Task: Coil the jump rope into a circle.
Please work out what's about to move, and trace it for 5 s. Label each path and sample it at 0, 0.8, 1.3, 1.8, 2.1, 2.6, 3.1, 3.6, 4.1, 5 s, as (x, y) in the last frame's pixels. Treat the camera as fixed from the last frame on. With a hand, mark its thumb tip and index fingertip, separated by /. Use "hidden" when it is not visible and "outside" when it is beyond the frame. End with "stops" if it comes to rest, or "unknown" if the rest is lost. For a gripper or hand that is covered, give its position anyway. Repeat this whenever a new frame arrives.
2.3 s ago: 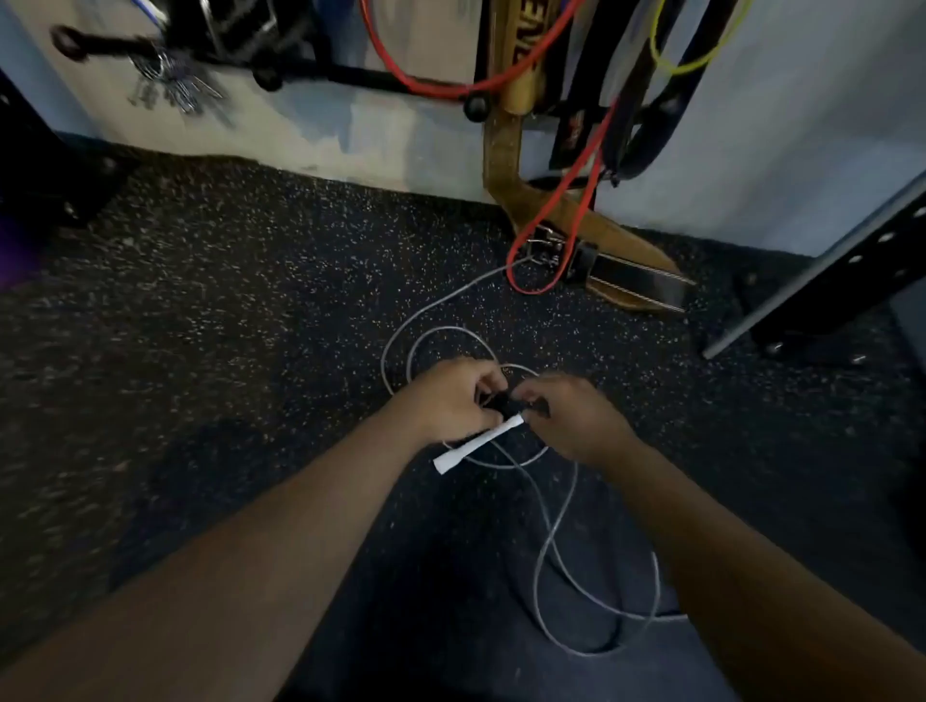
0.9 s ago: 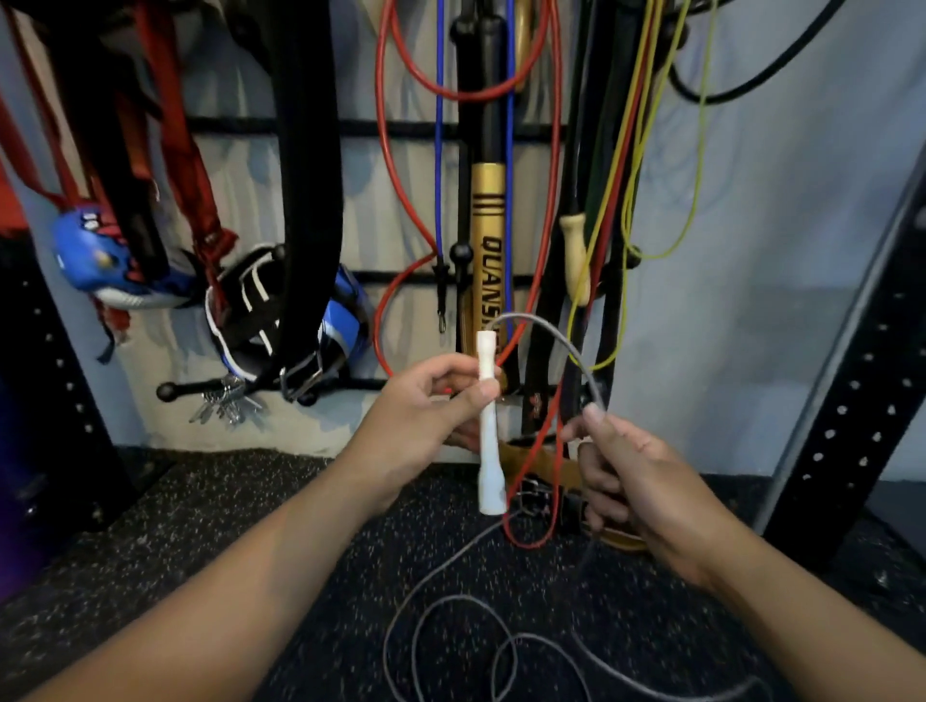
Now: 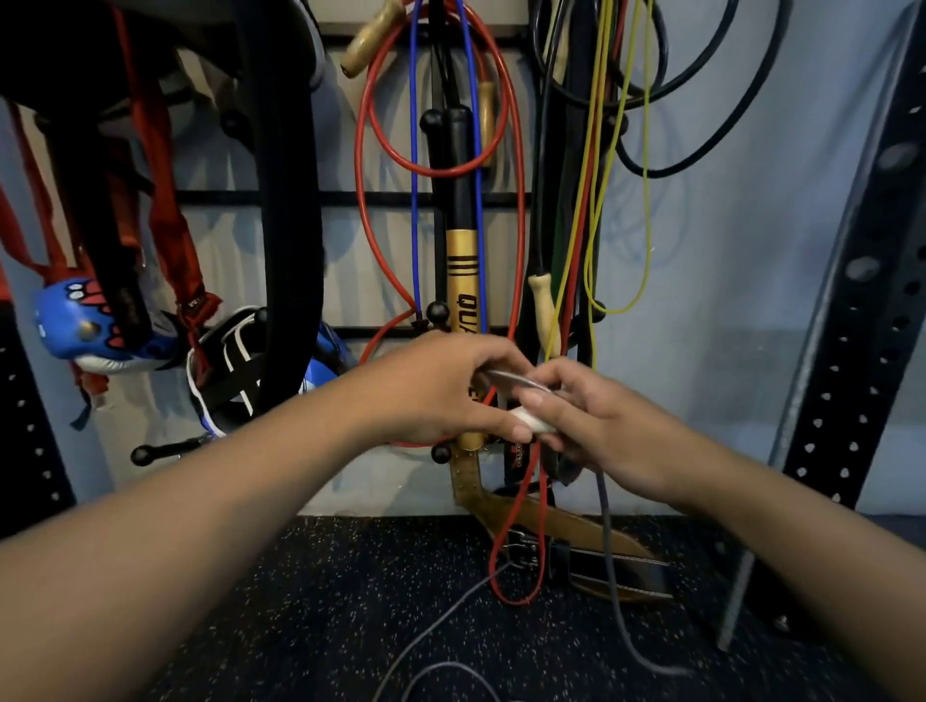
gray jump rope with white handle: (528, 417) (510, 374) (494, 369) (530, 384) (510, 336) (500, 342) (503, 371) (505, 384) (519, 319) (534, 355)
left hand: (531, 435)/(528, 386) (479, 303)/(494, 321) (447, 322)/(445, 307) (561, 355)/(516, 399) (513, 295)/(504, 352) (453, 277)/(499, 291) (462, 342)/(459, 319) (600, 387)/(568, 349) (510, 225)/(516, 255) (539, 347)/(535, 283)
right hand: (521, 390)/(523, 403) (539, 394)/(519, 408) (538, 389)/(533, 418) (552, 369)/(559, 385) (634, 317)/(651, 377) (545, 335)/(516, 358) (552, 323)/(544, 360) (536, 305)/(563, 333) (633, 281)/(597, 341) (537, 315)/(560, 349)

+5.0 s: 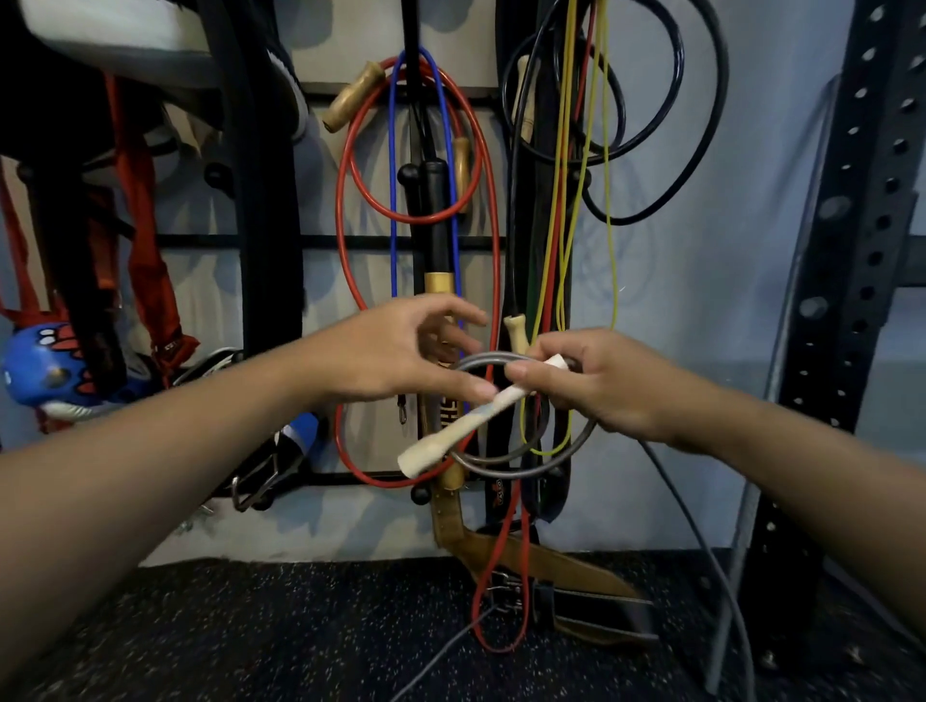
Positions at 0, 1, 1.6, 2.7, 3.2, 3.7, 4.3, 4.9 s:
gray jump rope with white handle: (503, 402) (489, 359) (489, 379) (518, 337) (496, 330) (508, 350) (528, 407) (490, 320)
left hand: (506, 397)/(504, 333) (459, 263)/(479, 311) (461, 345)/(457, 339) (484, 273)/(486, 295) (443, 316)/(464, 344) (408, 306)/(428, 308) (568, 316)/(517, 358) (419, 284)/(474, 321)
right hand: (505, 365)/(528, 396) (572, 343)/(512, 385) (532, 354)/(533, 379) (586, 301)/(554, 372) (551, 308)/(510, 342) (531, 292)/(547, 334) (544, 346)/(552, 370) (541, 331)/(502, 350)

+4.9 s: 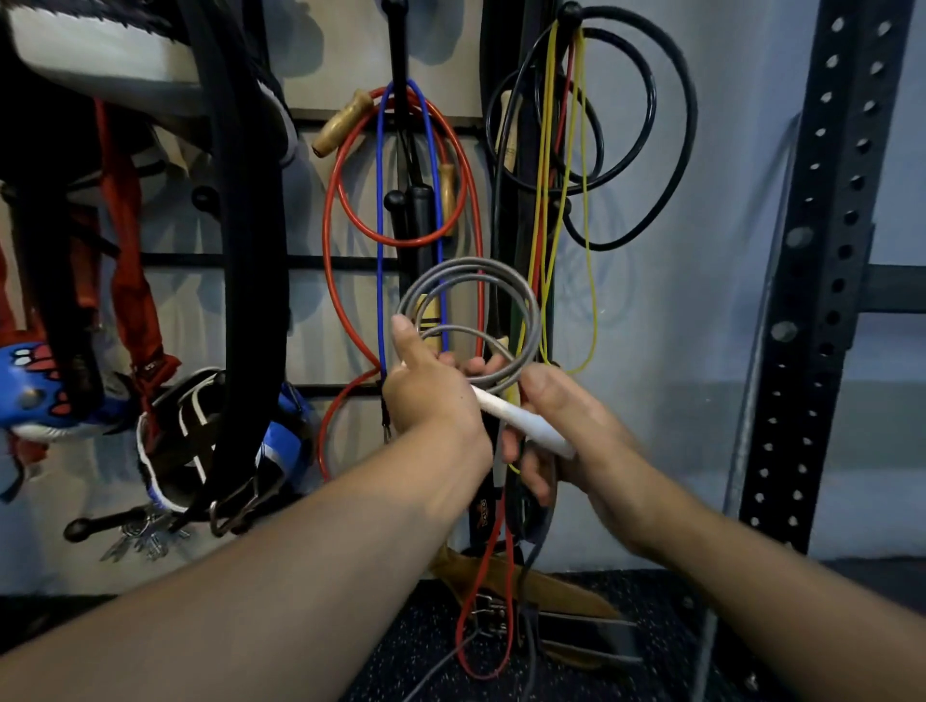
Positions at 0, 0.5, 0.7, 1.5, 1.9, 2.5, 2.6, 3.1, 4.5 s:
gray jump rope with white handle: (470, 347) (496, 404) (510, 452) (528, 421) (488, 358) (514, 380) (518, 394) (519, 445) (498, 456)
left hand: (401, 312)/(455, 348) (472, 381)/(455, 346) (519, 441)/(519, 336) (544, 359)/(536, 352) (462, 312)/(470, 334) (474, 374)/(462, 341) (512, 388)/(497, 331) (548, 415)/(518, 424) (568, 466)/(568, 371)
right hand: (518, 360)/(481, 377) (528, 394)/(544, 425) (527, 422)/(560, 442) (587, 307)/(570, 379) (537, 335)/(504, 379) (524, 341)/(529, 368) (513, 353)/(522, 383) (535, 372)/(555, 417) (518, 411)/(546, 418)

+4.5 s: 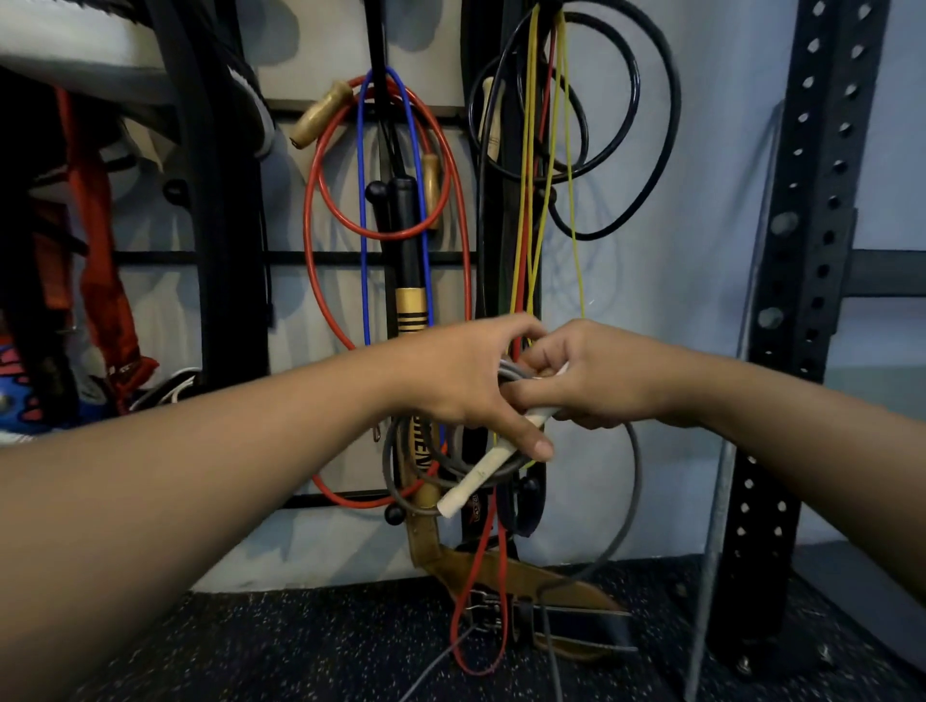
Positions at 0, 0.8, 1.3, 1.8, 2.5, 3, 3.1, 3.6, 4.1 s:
gray jump rope with white handle: (485, 449) (511, 367) (500, 371) (509, 428) (512, 361) (475, 357) (474, 366) (473, 423) (479, 444)
left hand: (556, 456)/(555, 360) (486, 299)/(481, 322) (472, 355)/(482, 364) (541, 427)/(531, 379) (507, 312)/(499, 352) (468, 326)/(492, 366) (480, 351)/(493, 372) (525, 424)/(528, 320) (528, 414)/(525, 387)
right hand: (505, 402)/(533, 408) (583, 299)/(527, 368) (544, 312)/(531, 359) (479, 352)/(497, 386) (593, 291)/(521, 381) (511, 364)/(501, 390) (513, 368)/(513, 395) (493, 384)/(503, 386) (510, 294)/(504, 349)

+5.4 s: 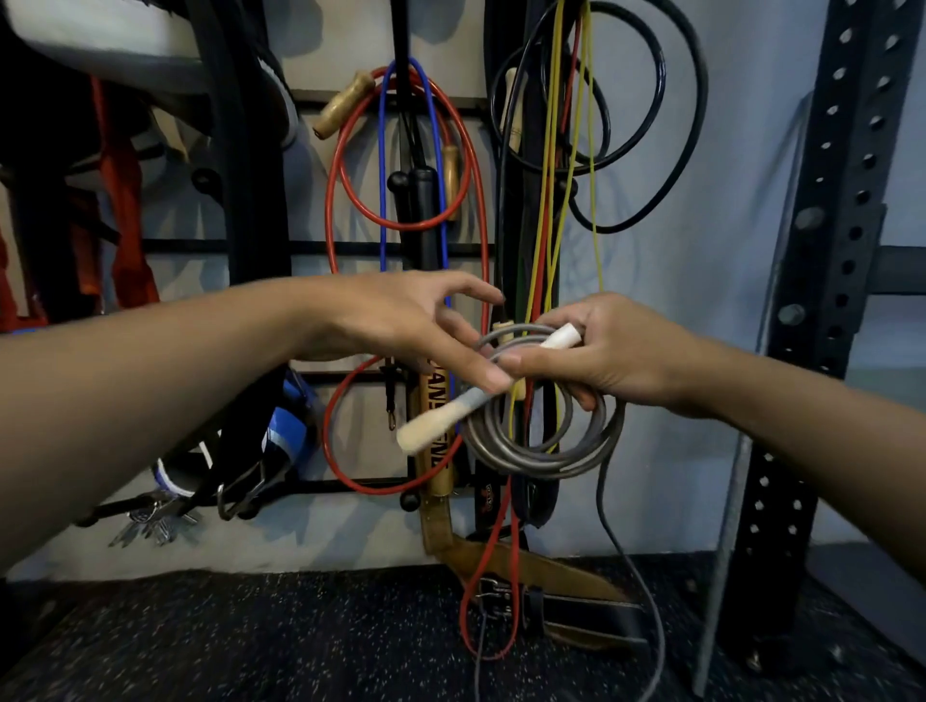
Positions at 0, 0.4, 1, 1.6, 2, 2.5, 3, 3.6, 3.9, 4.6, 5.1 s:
gray jump rope with white handle: (524, 398) (515, 450) (518, 318) (522, 337) (511, 412) (519, 412) (520, 320) (544, 370) (548, 408) (554, 333) (529, 301)
left hand: (512, 391)/(519, 318) (577, 428)/(549, 448) (481, 261)/(492, 307) (511, 343)/(491, 317) (585, 424)/(588, 277) (569, 383)/(566, 356) (495, 255)/(485, 280) (489, 338)/(437, 308) (589, 424)/(573, 360) (548, 300)/(534, 343) (519, 279)/(544, 320)
right hand: (500, 356)/(532, 377) (511, 350)/(544, 397) (586, 291)/(516, 347) (545, 334)/(569, 370) (544, 369)/(562, 368) (559, 279)/(564, 335) (551, 290)/(524, 326) (559, 348)/(561, 353) (538, 374)/(547, 360) (653, 266)/(579, 346) (536, 305)/(490, 348)

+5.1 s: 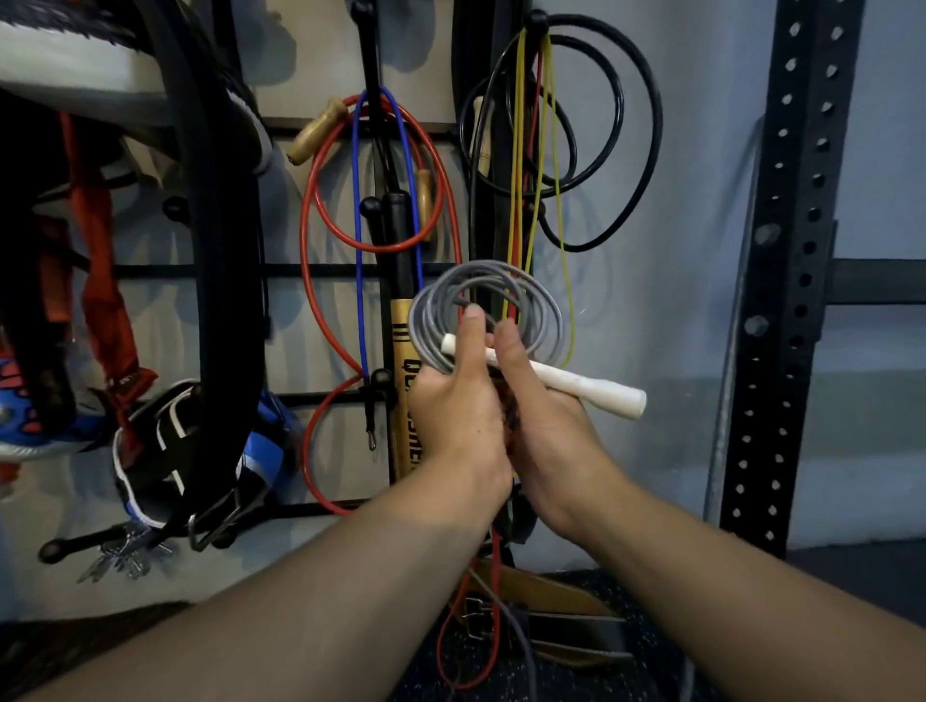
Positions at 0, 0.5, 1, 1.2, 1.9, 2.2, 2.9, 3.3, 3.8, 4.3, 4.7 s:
gray jump rope with white handle: (489, 326) (482, 347) (510, 433) (518, 442) (508, 402) (503, 343) (493, 315) (483, 354) (491, 435) (480, 420) (478, 336)
left hand: (479, 304)/(507, 342) (482, 367)/(453, 369) (504, 397)/(541, 313) (492, 410)/(494, 371) (486, 389)/(486, 410) (480, 336)/(492, 361) (492, 326)/(511, 345) (464, 351)/(423, 268) (545, 430)/(531, 339) (515, 381)/(508, 348) (458, 281)/(445, 284)
right hand: (490, 333)/(453, 372) (491, 320)/(485, 364) (490, 403)/(512, 400) (495, 417)/(513, 400) (553, 311)/(549, 389) (526, 334)/(516, 351) (494, 339)/(497, 365) (506, 353)/(529, 363) (496, 387)/(515, 364) (505, 303)/(505, 330) (537, 286)/(498, 359)

